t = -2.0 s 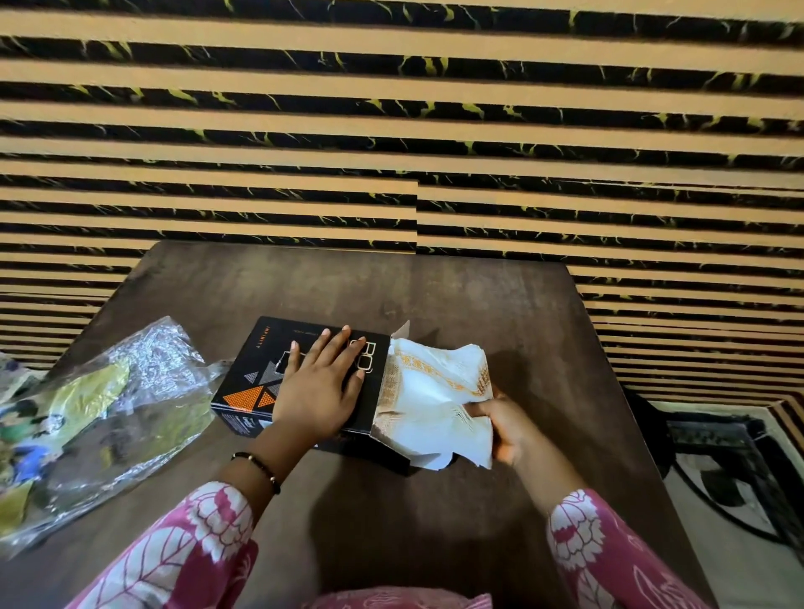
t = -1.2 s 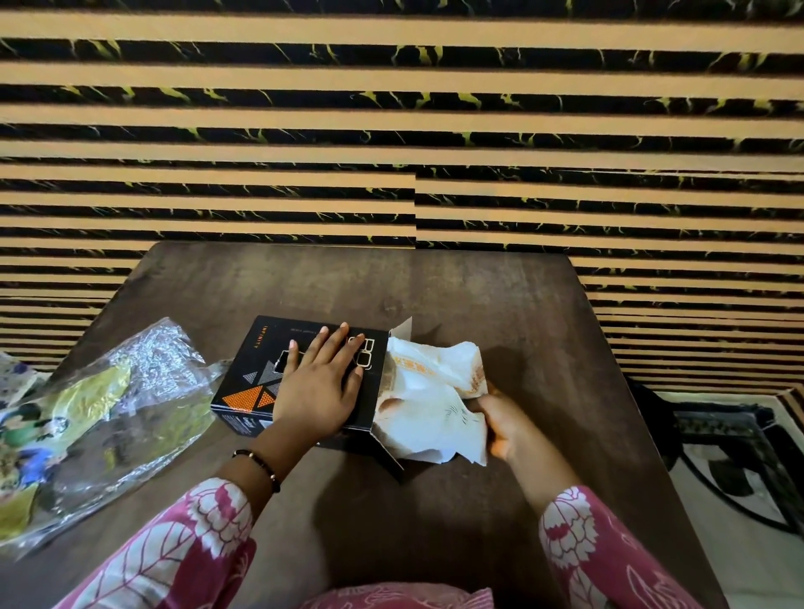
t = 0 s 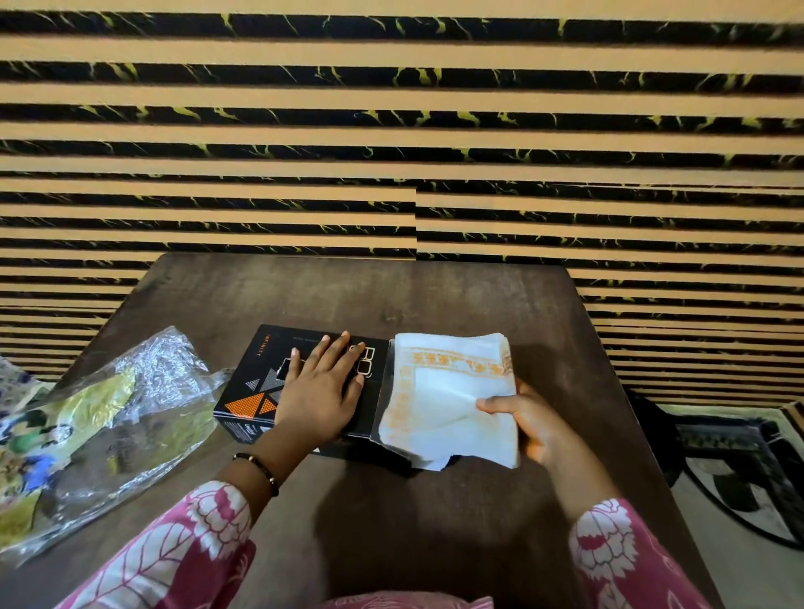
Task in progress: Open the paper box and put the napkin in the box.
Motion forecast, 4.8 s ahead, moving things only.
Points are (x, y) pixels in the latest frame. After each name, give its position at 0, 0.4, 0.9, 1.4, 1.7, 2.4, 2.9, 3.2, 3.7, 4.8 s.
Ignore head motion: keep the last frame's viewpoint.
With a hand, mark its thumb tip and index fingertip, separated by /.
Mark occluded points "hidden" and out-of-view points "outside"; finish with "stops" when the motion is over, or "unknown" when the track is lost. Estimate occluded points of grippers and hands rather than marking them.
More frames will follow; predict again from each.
stack of white napkins with orange border: (450, 398) (464, 401) (474, 369) (468, 373) (473, 363) (440, 415) (442, 406) (439, 417) (441, 416) (421, 411)
left hand: (362, 376)/(359, 339) (454, 397)/(456, 318) (455, 350)/(451, 315) (437, 358)/(442, 323) (407, 343)/(410, 331) (359, 359)/(360, 331) (357, 359)/(361, 330) (358, 358)/(361, 330) (405, 395)/(367, 330) (380, 369)/(367, 330)
right hand: (474, 409)/(471, 377) (479, 406)/(465, 357) (555, 362)/(495, 350) (505, 397)/(475, 372) (501, 386)/(486, 358) (464, 420)/(459, 389) (474, 408)/(464, 396) (458, 416)/(470, 386) (468, 415)/(491, 385) (439, 409)/(456, 383)

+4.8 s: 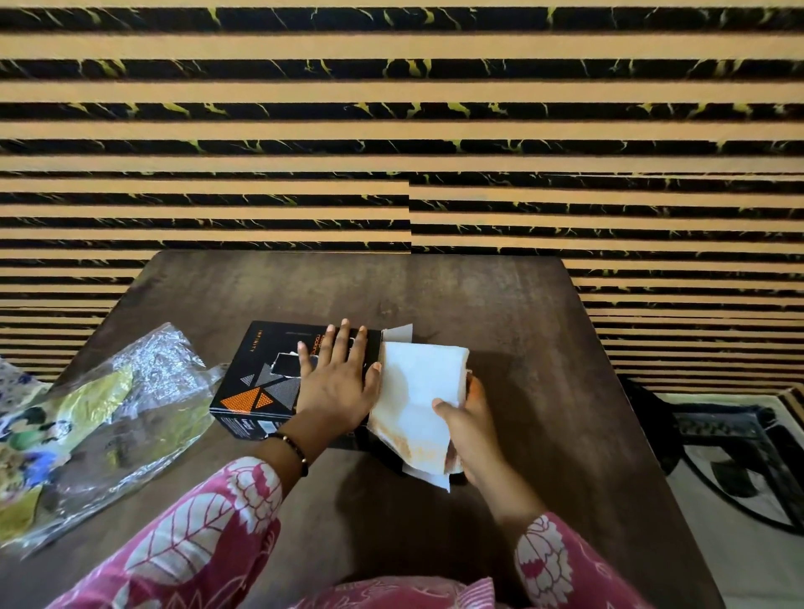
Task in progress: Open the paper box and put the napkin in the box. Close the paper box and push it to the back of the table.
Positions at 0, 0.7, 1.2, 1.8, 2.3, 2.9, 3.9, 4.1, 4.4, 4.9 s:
black paper box with orange triangles: (299, 382) (299, 382) (299, 382) (299, 382) (299, 382) (299, 382) (299, 382) (299, 382) (309, 386) (305, 406)
stack of white napkins with orange border: (416, 402) (417, 400) (415, 393) (407, 389) (404, 386) (392, 392) hidden hidden hidden hidden
left hand: (375, 361)/(361, 323) (375, 364)/(361, 325) (373, 361)/(361, 323) (372, 359)/(360, 322) (372, 360)/(361, 322) (370, 359)/(360, 323) (369, 357)/(359, 322) (363, 351)/(359, 323) (311, 324)/(319, 304) (364, 398)/(353, 339)
right hand: (434, 400)/(451, 374) (431, 399)/(434, 376) (420, 396)/(413, 393) (462, 354)/(396, 376) (450, 361)/(395, 361) (412, 372)/(405, 365) (413, 370)/(359, 397) (404, 370)/(350, 396) (394, 448)/(391, 435) (378, 429)/(361, 427)

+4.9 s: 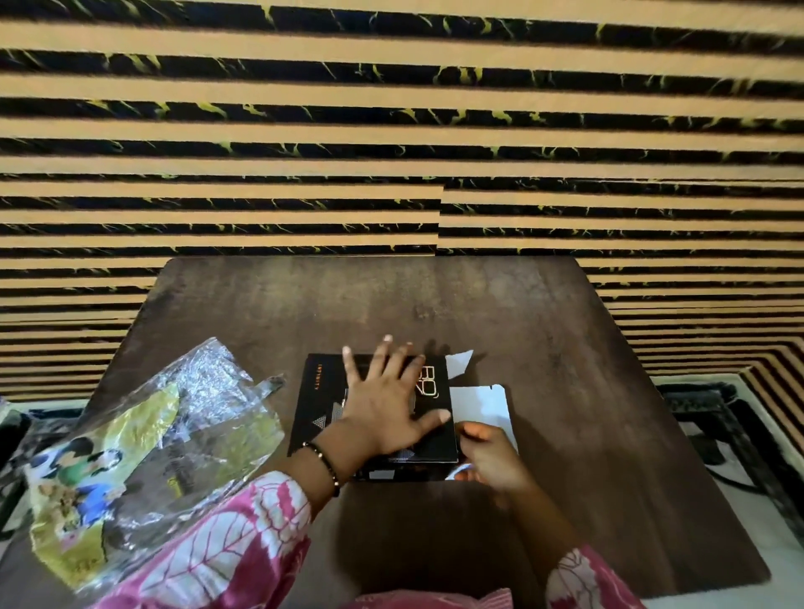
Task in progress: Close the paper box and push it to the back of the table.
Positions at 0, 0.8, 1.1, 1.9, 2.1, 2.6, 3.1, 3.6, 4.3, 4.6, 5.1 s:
black paper box with orange triangles: (374, 416) (373, 416) (371, 417) (393, 381) (382, 379) (368, 379) (370, 380) (400, 387) (396, 338) (394, 291) (392, 262)
left hand: (448, 406)/(420, 347) (464, 427)/(446, 354) (466, 424)/(462, 370) (436, 353)/(437, 304) (420, 354)/(418, 300) (386, 351)/(381, 296) (375, 363)/(372, 315) (367, 399)/(329, 368) (347, 332)/(344, 318) (349, 279)/(345, 271) (354, 250)/(346, 247)
right hand: (453, 434)/(437, 433) (490, 390)/(465, 361) (473, 423)/(444, 394) (537, 336)/(533, 320) (422, 358)/(431, 311) (402, 367)/(395, 315) (395, 375)/(400, 316) (456, 379)/(469, 341) (446, 337)/(453, 317) (437, 285)/(443, 271) (435, 253)/(438, 237)

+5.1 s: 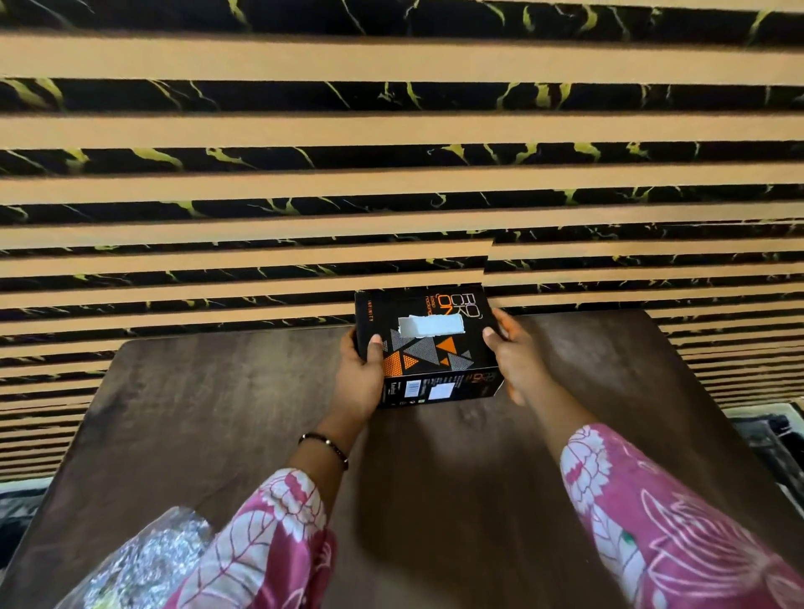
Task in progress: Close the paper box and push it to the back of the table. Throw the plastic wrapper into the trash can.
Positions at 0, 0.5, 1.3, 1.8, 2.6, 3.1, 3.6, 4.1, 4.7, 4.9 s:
clear plastic wrapper with yellow print: (141, 568) (141, 568) (207, 553) (420, 474) (438, 566) outside outside outside outside outside
left hand: (376, 336)/(363, 326) (325, 415)/(308, 391) outside outside outside outside outside outside outside outside
right hand: (485, 331)/(486, 305) (459, 427)/(459, 379) outside outside outside outside outside outside outside outside

